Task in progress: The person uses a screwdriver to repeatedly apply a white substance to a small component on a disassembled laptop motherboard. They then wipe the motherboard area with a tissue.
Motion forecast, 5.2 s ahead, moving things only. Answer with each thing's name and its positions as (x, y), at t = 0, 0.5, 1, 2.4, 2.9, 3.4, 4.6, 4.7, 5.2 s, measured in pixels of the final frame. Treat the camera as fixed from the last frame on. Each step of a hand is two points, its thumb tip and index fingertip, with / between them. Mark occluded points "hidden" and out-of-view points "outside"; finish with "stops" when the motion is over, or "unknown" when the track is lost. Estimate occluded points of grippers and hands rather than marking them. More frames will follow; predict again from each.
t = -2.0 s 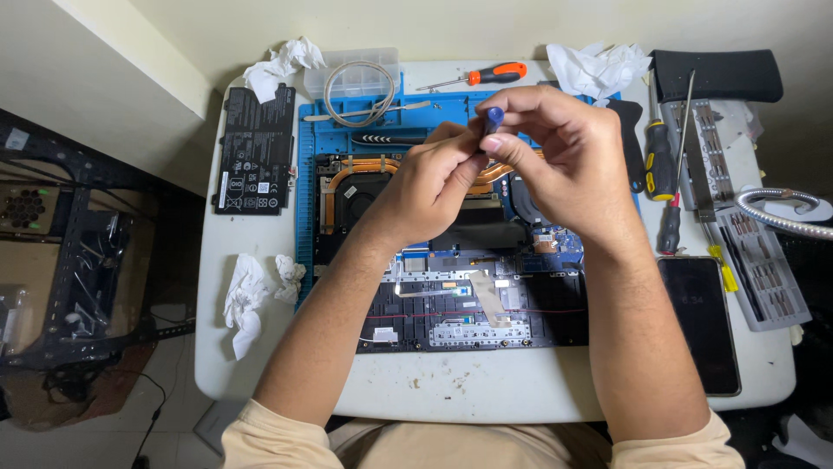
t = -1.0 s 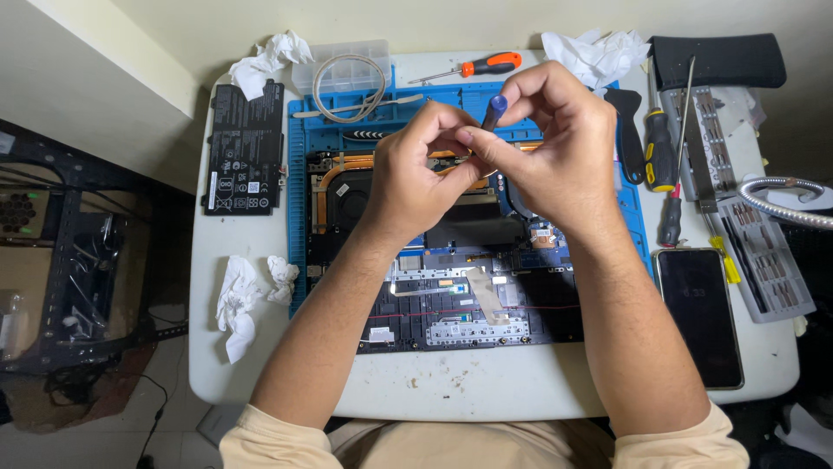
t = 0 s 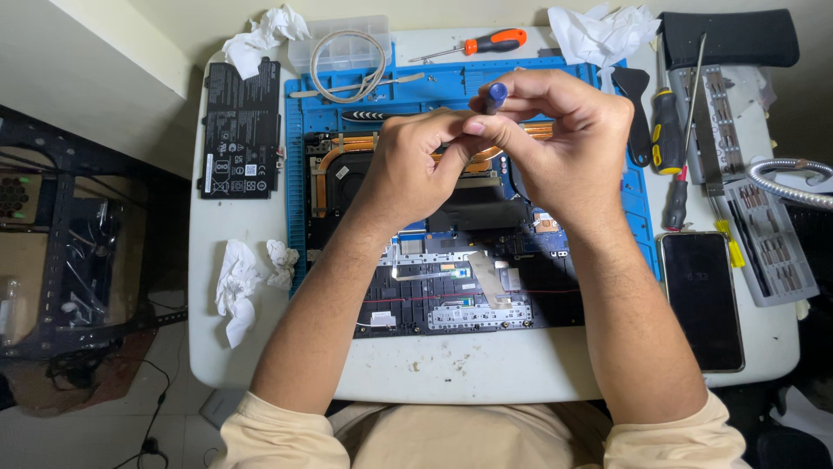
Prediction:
black precision screwdriver with blue cap: (491, 109) (480, 115) (416, 114) (402, 110) (402, 114) (428, 119) (505, 101) (506, 99) (518, 107)
left hand: (484, 134)/(486, 133) (480, 129)/(489, 117) (428, 116)/(416, 104) (384, 100)/(372, 94) (386, 103)/(377, 96) (402, 106)/(383, 103) (513, 120)/(482, 116) (514, 122)/(485, 115) (515, 131)/(511, 116)
right hand: (466, 119)/(491, 99) (487, 123)/(518, 69) (499, 171)/(499, 154) (542, 146)/(571, 141) (538, 145)/(566, 145) (531, 148)/(573, 147) (485, 176)/(506, 130) (487, 177)/(506, 129) (512, 168)/(503, 139)

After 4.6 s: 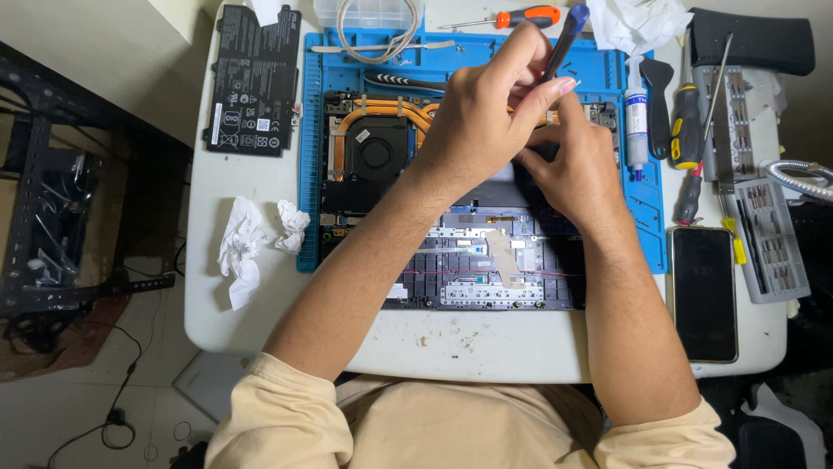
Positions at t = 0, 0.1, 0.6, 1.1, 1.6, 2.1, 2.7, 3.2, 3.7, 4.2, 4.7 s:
black precision screwdriver with blue cap: (552, 68) (553, 67) (563, 77) (580, 77) (576, 58) (599, 62) (597, 72) (595, 69) (593, 63) (586, 67) (592, 72)
left hand: (569, 83)/(539, 76) (569, 85)/(541, 75) (567, 96)/(566, 79) (554, 95)/(567, 83) (562, 90)/(569, 86) (560, 101)/(554, 99) (564, 107)/(585, 87) (568, 107)/(578, 85) (576, 116)/(574, 79) (568, 96)/(560, 101) (576, 107)/(576, 92)
right hand: (512, 150)/(541, 103) (514, 152)/(539, 103) (540, 144)/(535, 113) (585, 77)/(588, 32) (562, 70)/(592, 9) (533, 66)/(618, 39) (575, 80)/(594, 43) (553, 81)/(604, 53) (545, 71)/(615, 52) (557, 73)/(607, 48) (573, 81)/(587, 63)

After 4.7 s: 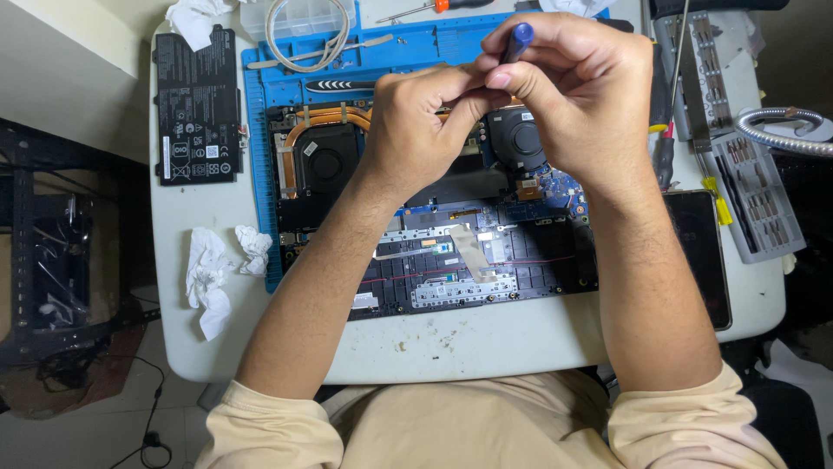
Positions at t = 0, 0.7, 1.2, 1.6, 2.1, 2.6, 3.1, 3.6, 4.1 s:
black precision screwdriver with blue cap: (509, 56) (355, 74) (359, 150) (359, 152) (322, 155) (346, 147) outside (396, 2) (410, 18)
left hand: (502, 95)/(500, 78) (374, 69)/(375, 60) (362, 150)/(369, 136) (351, 146)/(354, 136) (301, 150)/(303, 140) (337, 142)/(346, 133) outside/(387, 1) (398, 15)/(392, 18) (400, 32)/(404, 29)
right hand: (486, 69)/(499, 47) (504, 146)/(507, 104) (449, 191)/(435, 187) (462, 174)/(458, 177) (470, 170)/(470, 177) (455, 167)/(452, 167) (408, 108)/(407, 102) (409, 114)/(409, 107) (419, 90)/(416, 81)

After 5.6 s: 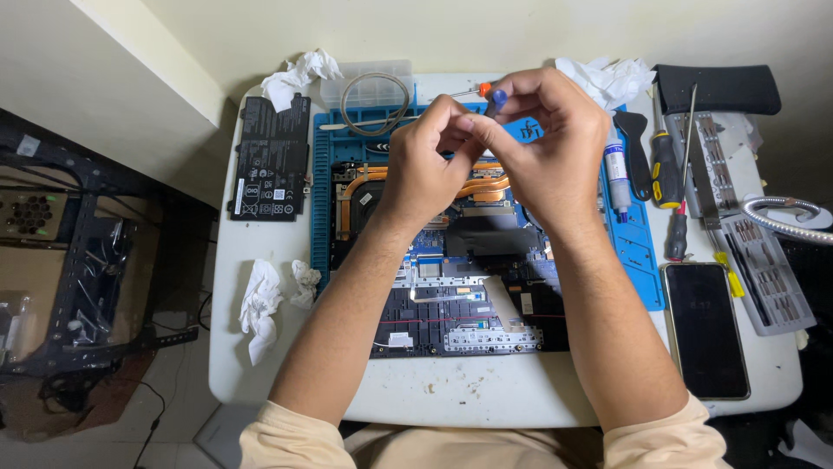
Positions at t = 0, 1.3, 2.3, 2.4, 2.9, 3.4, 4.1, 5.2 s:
black precision screwdriver with blue cap: (491, 111) (490, 105) (490, 95) (489, 94) (493, 94) (422, 111) (421, 175) (379, 191)
left hand: (485, 137)/(473, 133) (474, 127)/(481, 127) (496, 131)/(485, 115) (490, 123)/(483, 119) (485, 123)/(483, 132) (457, 97)/(441, 99) (450, 174)/(435, 174) (381, 175)/(366, 177)
right hand: (465, 116)/(491, 89) (462, 111)/(498, 82) (467, 98)/(489, 83) (465, 98)/(479, 79) (468, 105)/(488, 91) (495, 155)/(491, 132) (471, 236)/(468, 232) (487, 233)/(509, 218)

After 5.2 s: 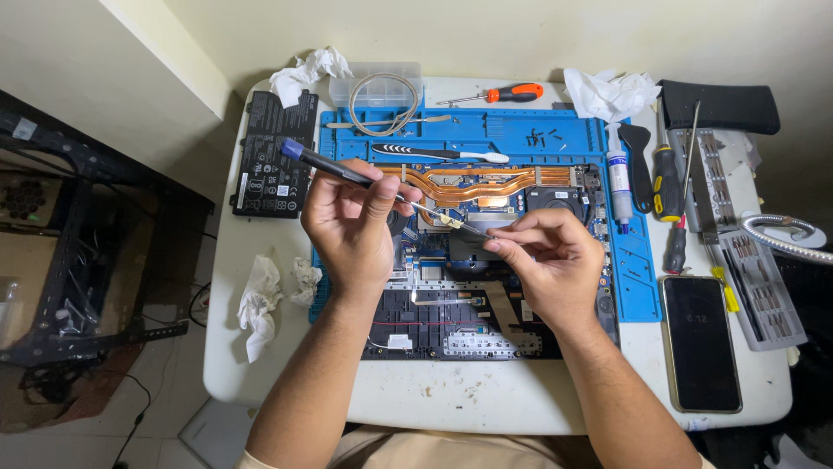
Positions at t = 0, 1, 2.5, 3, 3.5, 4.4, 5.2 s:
black precision screwdriver with blue cap: (388, 193) (393, 195) (441, 104) (447, 112) (435, 101) (441, 113) (445, 104)
left hand: (392, 177)/(376, 178) (403, 189)/(392, 185) (458, 119)/(434, 123) (458, 130)/(452, 127) (447, 117)/(440, 118) (451, 123)/(449, 123) (443, 126)/(455, 125)
right hand: (492, 239)/(515, 225) (486, 234)/(512, 225) (434, 180)/(435, 145) (450, 174)/(445, 152) (437, 177)/(438, 139) (450, 169)/(446, 141) (441, 109)/(442, 65)

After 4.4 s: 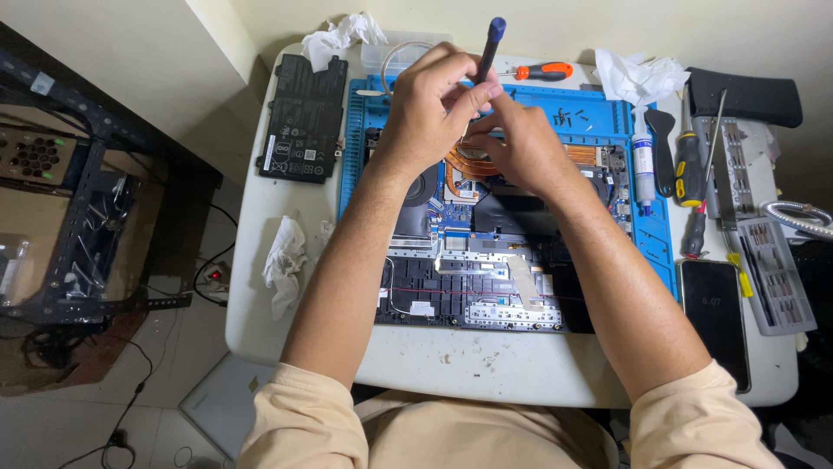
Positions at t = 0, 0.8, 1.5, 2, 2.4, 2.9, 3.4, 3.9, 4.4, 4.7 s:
black precision screwdriver with blue cap: (480, 77) (493, 62) (490, 61) (504, 60) (491, 63) (492, 62) (478, 76) (347, 34) (427, 67) (485, 104)
left hand: (496, 83)/(493, 83) (488, 85)/(498, 86) (490, 85)/(495, 100) (493, 95)/(504, 79) (503, 100)/(488, 86) (485, 96)/(494, 101) (482, 83)/(487, 78) (348, 23)/(354, 18) (431, 43)/(418, 47) (505, 78)/(475, 84)
right hand: (480, 139)/(478, 110) (490, 66)/(496, 20) (481, 65)/(494, 17) (481, 71)/(501, 42) (479, 72)/(491, 48) (469, 75)/(487, 51) (500, 67)/(512, 29) (443, 194)/(438, 141) (537, 156)/(550, 166) (578, 173)/(567, 147)

